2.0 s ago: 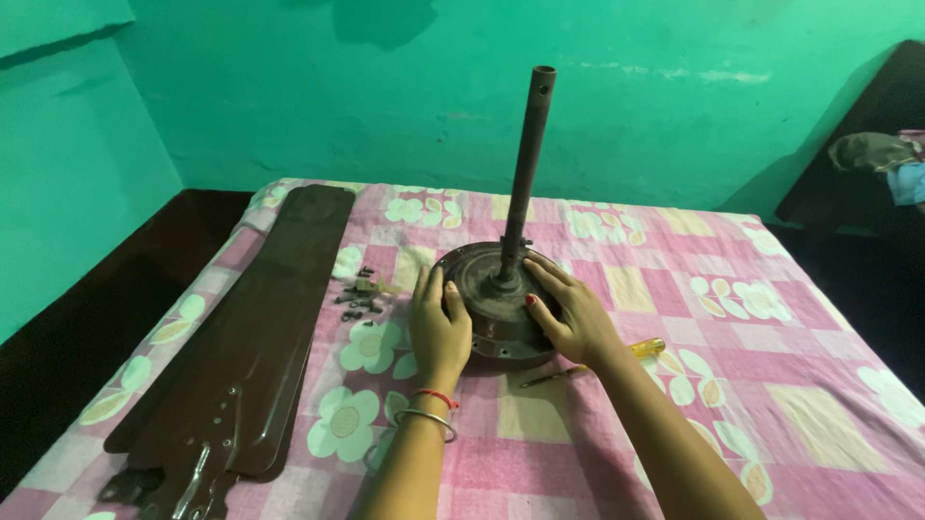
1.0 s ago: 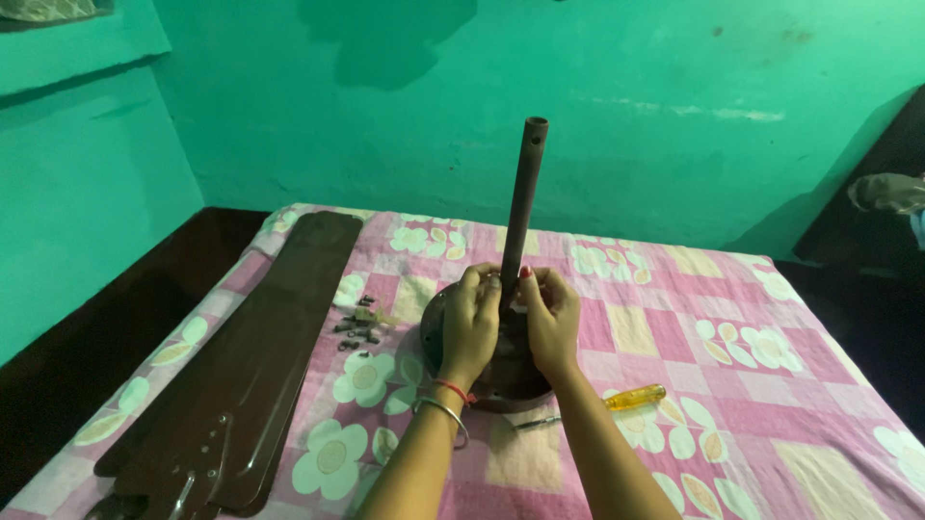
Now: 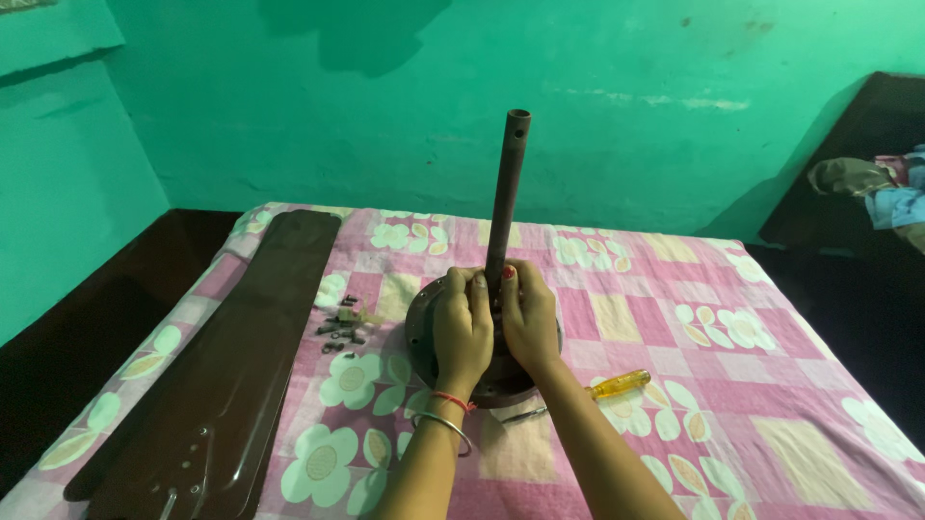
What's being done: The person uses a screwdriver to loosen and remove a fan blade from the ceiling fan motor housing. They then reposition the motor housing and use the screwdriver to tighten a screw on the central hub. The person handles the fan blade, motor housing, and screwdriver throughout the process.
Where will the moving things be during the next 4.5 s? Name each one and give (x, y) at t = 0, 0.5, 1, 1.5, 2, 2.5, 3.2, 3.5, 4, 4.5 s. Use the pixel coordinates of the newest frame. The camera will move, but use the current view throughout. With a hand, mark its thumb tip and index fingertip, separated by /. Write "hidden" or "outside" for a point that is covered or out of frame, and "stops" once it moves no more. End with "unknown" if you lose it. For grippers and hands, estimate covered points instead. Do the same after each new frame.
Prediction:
left hand: (481, 275)/(485, 280) (482, 279)/(484, 280) (479, 278)/(482, 281) (483, 278)/(482, 278) (481, 283)/(480, 283) (486, 297)/(480, 279) (485, 300)/(478, 278) (476, 301)/(478, 274) stops
right hand: (506, 271)/(500, 270) (524, 288)/(503, 283) (502, 287)/(500, 261) (509, 270)/(500, 279) (508, 268)/(499, 278) (510, 272)/(501, 279) (511, 277)/(503, 269) (505, 281)/(504, 274) (509, 278)/(504, 268) (511, 273)/(503, 270)

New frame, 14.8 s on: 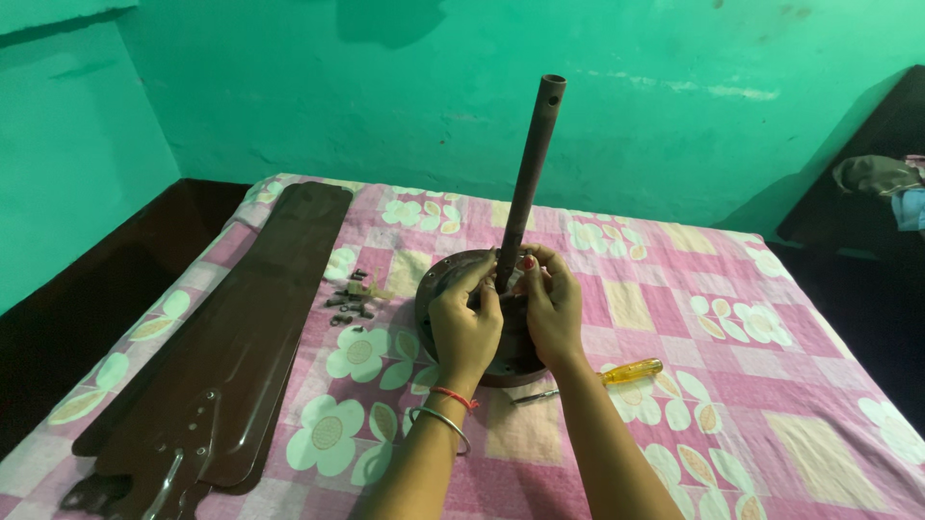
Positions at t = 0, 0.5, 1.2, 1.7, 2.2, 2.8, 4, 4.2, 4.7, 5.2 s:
left hand: (489, 279)/(494, 255) (487, 279)/(493, 252) (489, 277)/(493, 253) (489, 279)/(494, 251) (488, 280)/(494, 250) (488, 284)/(494, 252) (488, 281)/(493, 252) (486, 282)/(492, 251) (487, 263)/(487, 251) (495, 258)/(496, 250)
right hand: (527, 262)/(519, 251) (553, 256)/(544, 241) (524, 263)/(521, 244) (529, 260)/(517, 255) (527, 265)/(524, 250) (530, 259)/(523, 249) (526, 263)/(518, 254) (535, 262)/(526, 254) (528, 269)/(526, 250) (528, 269)/(527, 252)

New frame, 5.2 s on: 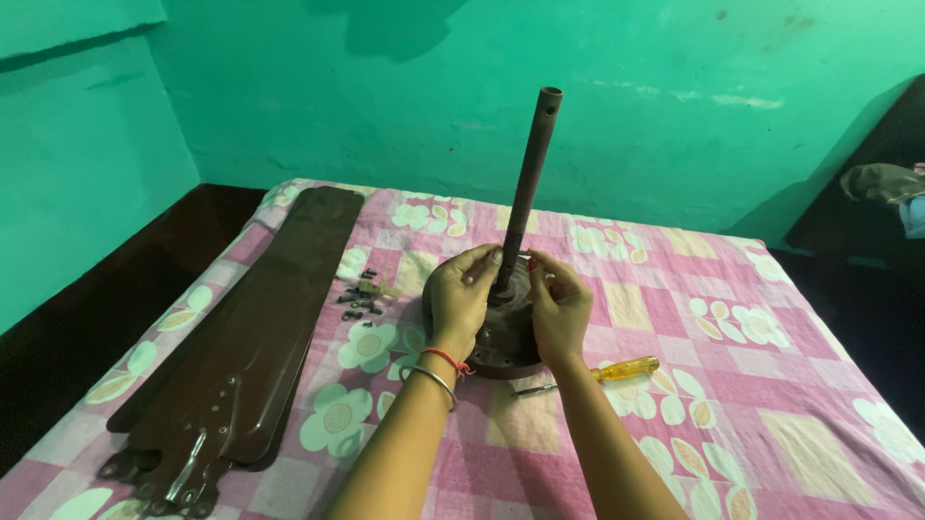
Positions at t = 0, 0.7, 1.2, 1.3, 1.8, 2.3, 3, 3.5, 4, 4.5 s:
long dark bolt: (502, 250) (489, 254) hidden hidden hidden (338, 323) stops
left hand: (500, 256)/(501, 248) (481, 256)/(483, 247) (461, 261)/(463, 252) (445, 262)/(446, 253) (353, 298)/(353, 292) (336, 315)/(338, 318) (323, 316)/(329, 320) (346, 313)/(342, 308) (435, 290)/(438, 290) (434, 280)/(446, 273)
right hand: (532, 266)/(532, 250) (525, 268)/(527, 261) (503, 284)/(512, 278) (490, 294)/(499, 284) (450, 313)/(450, 299) (363, 329)/(349, 315) (361, 344)/(353, 329) (538, 313)/(536, 300) (567, 313)/(570, 317) (574, 304)/(568, 334)

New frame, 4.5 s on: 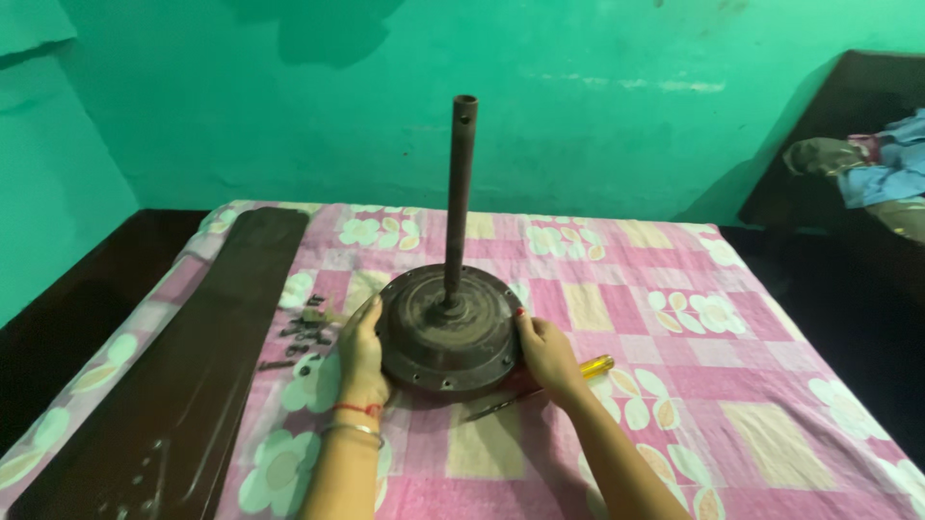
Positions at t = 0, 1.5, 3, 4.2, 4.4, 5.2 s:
brown fan motor housing with downrod: (449, 322) (471, 314) stops
yellow-handled screwdriver: (546, 389) (544, 384) (535, 267) (551, 265) stops
left hand: (374, 300)/(388, 291) (392, 310)/(390, 298) (540, 266)/(526, 193) (558, 257)/(548, 189) (560, 256)/(554, 189) (559, 256)/(558, 187)
right hand: (520, 310)/(519, 339) (580, 341)/(599, 349) (536, 326)/(525, 333) (539, 330)/(523, 330) (539, 330)/(524, 330) (538, 340)/(521, 329)

